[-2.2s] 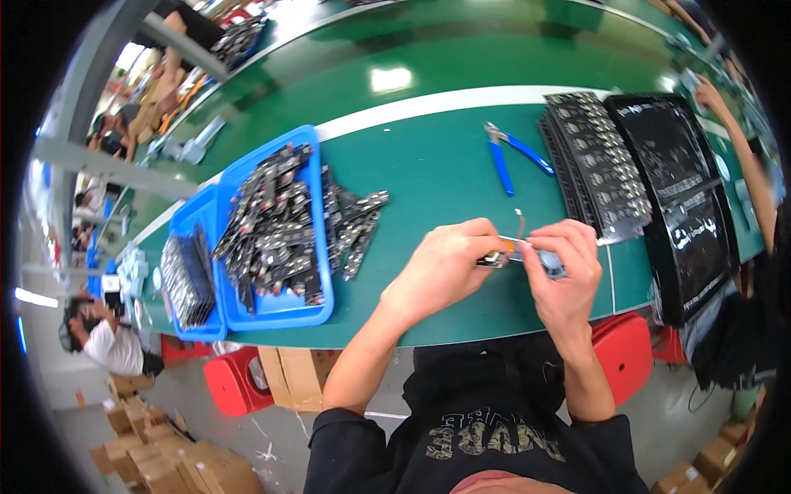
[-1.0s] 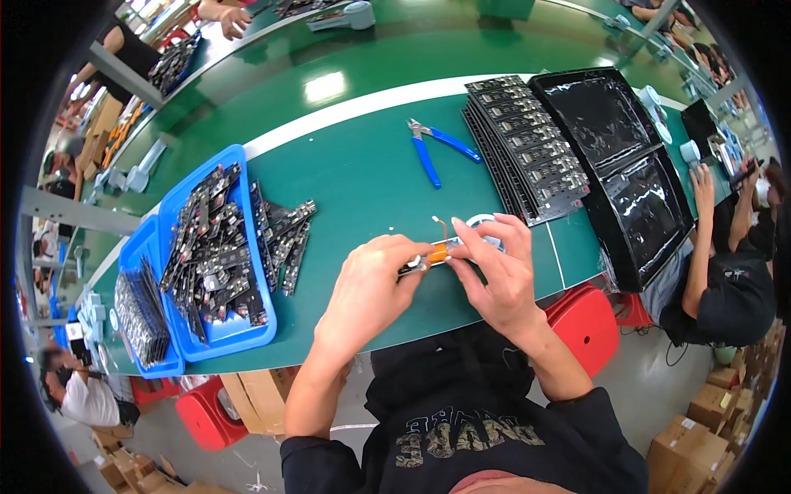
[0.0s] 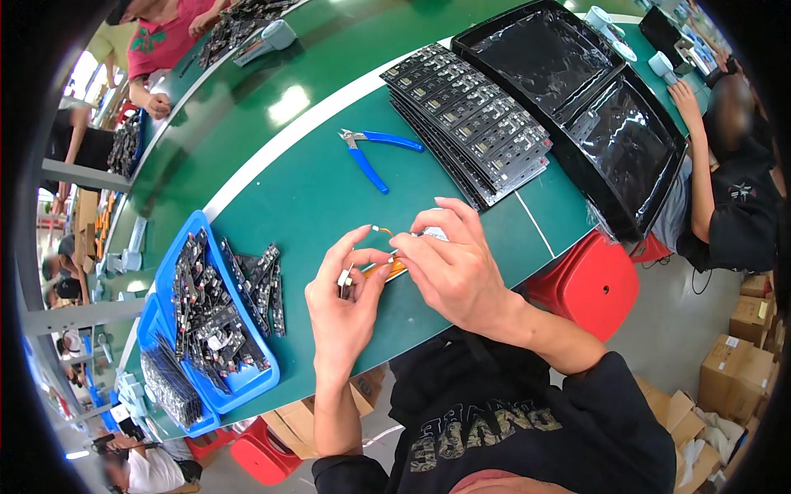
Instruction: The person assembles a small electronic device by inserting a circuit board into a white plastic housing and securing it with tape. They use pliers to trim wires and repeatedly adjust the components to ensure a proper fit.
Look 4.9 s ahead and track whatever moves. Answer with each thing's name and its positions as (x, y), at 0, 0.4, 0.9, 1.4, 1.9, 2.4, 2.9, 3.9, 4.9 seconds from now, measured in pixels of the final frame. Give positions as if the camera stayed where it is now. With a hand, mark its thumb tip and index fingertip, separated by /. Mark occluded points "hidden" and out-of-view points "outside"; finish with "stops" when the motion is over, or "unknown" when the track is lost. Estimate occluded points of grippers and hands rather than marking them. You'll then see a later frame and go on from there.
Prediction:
narrow black circuit board: (345, 284) (344, 282) (346, 277) (363, 284) (371, 291) (378, 297) (378, 294) (368, 272) (378, 262)
left hand: (382, 268)/(364, 227) (384, 267)/(363, 228) (359, 271)/(344, 247) (376, 270)/(372, 244) (385, 277)/(386, 252) (388, 279)/(393, 255) (391, 278)/(391, 259) (386, 269)/(383, 254) (385, 269)/(377, 244)
right hand: (410, 261)/(397, 237) (408, 268)/(408, 258) (409, 264)/(408, 251) (409, 270)/(411, 260) (412, 268)/(413, 258) (416, 268)/(413, 260) (410, 269)/(411, 261) (405, 258)/(418, 260) (406, 265)/(403, 250)

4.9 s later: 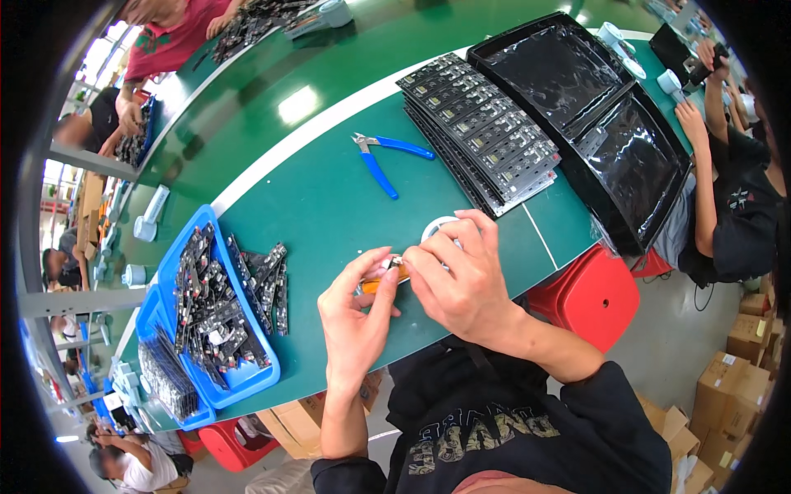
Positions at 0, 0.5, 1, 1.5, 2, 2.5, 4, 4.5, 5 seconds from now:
narrow black circuit board: (386, 266) (390, 267) (385, 292) (377, 293) hidden hidden (396, 262) (388, 269) (385, 277)
left hand: (392, 273)/(386, 247) (397, 269)/(397, 252) (399, 275)/(397, 255) (391, 274)/(380, 236) (395, 265)/(382, 250) (394, 264)/(367, 264) (382, 275)/(388, 245) (394, 280)/(395, 244) (392, 286)/(397, 249)
right hand: (414, 270)/(412, 255) (417, 264)/(418, 258) (418, 269)/(418, 256) (417, 263)/(414, 253) (417, 265)/(413, 252) (417, 265)/(411, 255) (424, 262)/(426, 252) (431, 273)/(429, 258) (424, 296)/(421, 259)

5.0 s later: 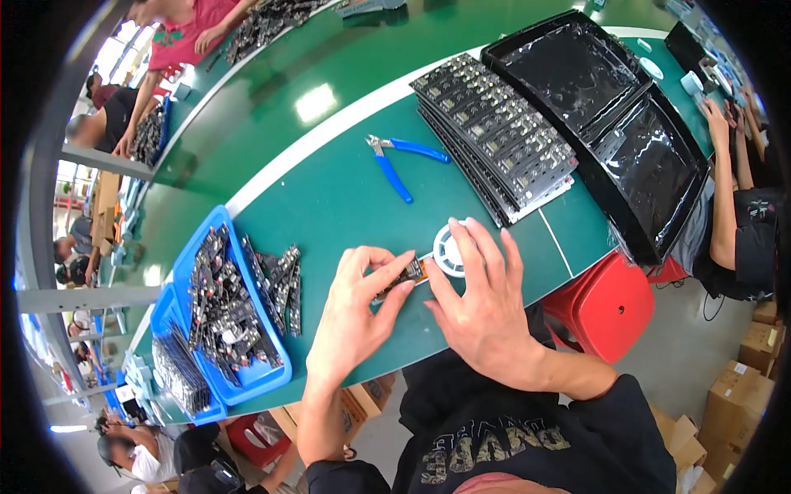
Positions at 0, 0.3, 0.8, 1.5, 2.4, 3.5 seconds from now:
pale blue plastic fan housing: (429, 264) (426, 265) (434, 266) (435, 265) (438, 278) (671, 109)
narrow black circuit board: (398, 280) (395, 280) (407, 289) (412, 285) (416, 292) (662, 91)
left hand: (405, 289)/(411, 252) (405, 289)/(406, 256) (415, 292)/(415, 263) (419, 294)/(411, 267) (399, 318)/(403, 298) (407, 227)/(404, 188)
right hand: (437, 300)/(435, 263) (432, 300)/(434, 264) (462, 305)/(463, 288) (456, 300)/(447, 274) (447, 288)/(436, 282) (675, 125)/(685, 115)

